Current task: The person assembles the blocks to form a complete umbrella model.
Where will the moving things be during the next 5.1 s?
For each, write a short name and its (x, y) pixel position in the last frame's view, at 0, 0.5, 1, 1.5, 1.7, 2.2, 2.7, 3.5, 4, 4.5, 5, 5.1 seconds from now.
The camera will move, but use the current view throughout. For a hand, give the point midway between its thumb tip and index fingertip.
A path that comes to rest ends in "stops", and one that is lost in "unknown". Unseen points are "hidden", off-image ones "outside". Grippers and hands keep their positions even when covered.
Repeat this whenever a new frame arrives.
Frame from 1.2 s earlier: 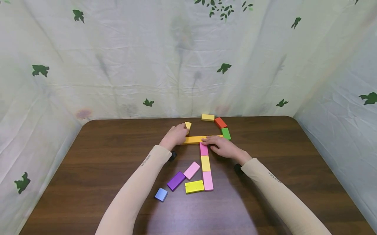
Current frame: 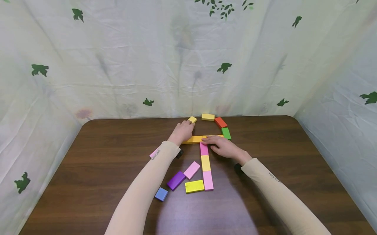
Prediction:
left hand: (187, 127) (187, 126) (188, 124) (188, 123) (188, 123) (188, 123) (184, 122) (167, 134) (158, 145) (155, 154) stops

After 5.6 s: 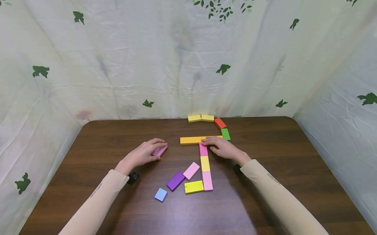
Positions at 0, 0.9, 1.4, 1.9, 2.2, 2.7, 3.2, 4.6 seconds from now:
light pink block: (160, 151) (171, 136) (175, 132) (178, 130) (179, 129) (181, 126) (184, 122) hidden
left hand: (158, 151) (168, 136) (172, 131) (175, 130) (174, 131) (177, 130) (178, 127) (182, 124)

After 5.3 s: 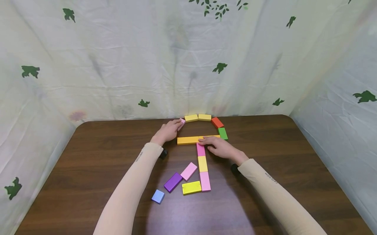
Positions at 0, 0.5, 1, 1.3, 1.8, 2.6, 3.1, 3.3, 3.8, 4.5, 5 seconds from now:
purple block: (173, 182) (173, 182) (173, 182) (173, 182) (173, 182) (172, 184) (169, 174) (169, 171) (169, 164) (170, 149) (171, 142)
left hand: (175, 125) (169, 129) (169, 147) (171, 164) (173, 180) (171, 183) (169, 174) (169, 171) (169, 163) (169, 149) (170, 142)

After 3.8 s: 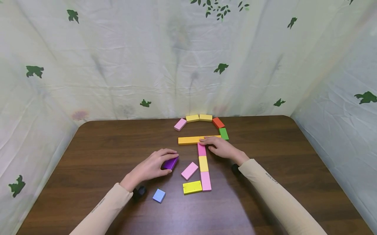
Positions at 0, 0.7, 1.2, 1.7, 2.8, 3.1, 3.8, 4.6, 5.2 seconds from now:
purple block: (170, 164) (171, 149) (172, 142) (173, 137) stops
left hand: (170, 163) (170, 149) (171, 142) (173, 136) (170, 136) (170, 136) (170, 138) (184, 171) (188, 186)

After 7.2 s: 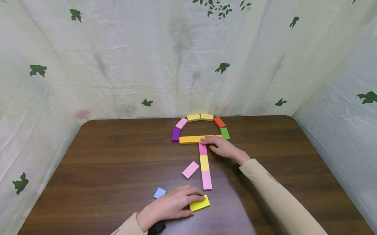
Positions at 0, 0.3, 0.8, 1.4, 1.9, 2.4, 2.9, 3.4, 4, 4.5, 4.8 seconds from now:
light pink block: (191, 170) (191, 170) (191, 170) (191, 170) (191, 170) (191, 170) (191, 170) (191, 170) (190, 174) (186, 179) (185, 183)
left hand: (194, 205) (197, 206) (200, 204) (199, 202) (195, 204) (197, 204) (193, 193) (187, 174) (187, 174) (185, 178) (184, 182)

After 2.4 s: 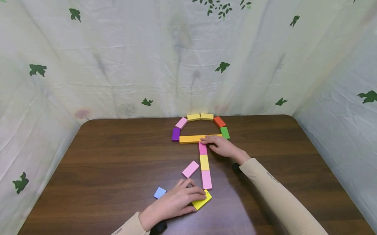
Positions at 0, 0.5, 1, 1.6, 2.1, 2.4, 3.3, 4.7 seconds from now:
light pink block: (191, 169) (191, 169) (191, 169) (190, 173) (186, 178) (185, 182) (184, 191) (183, 198)
left hand: (197, 203) (193, 192) (187, 174) (187, 173) (185, 178) (184, 182) (181, 195) (179, 198)

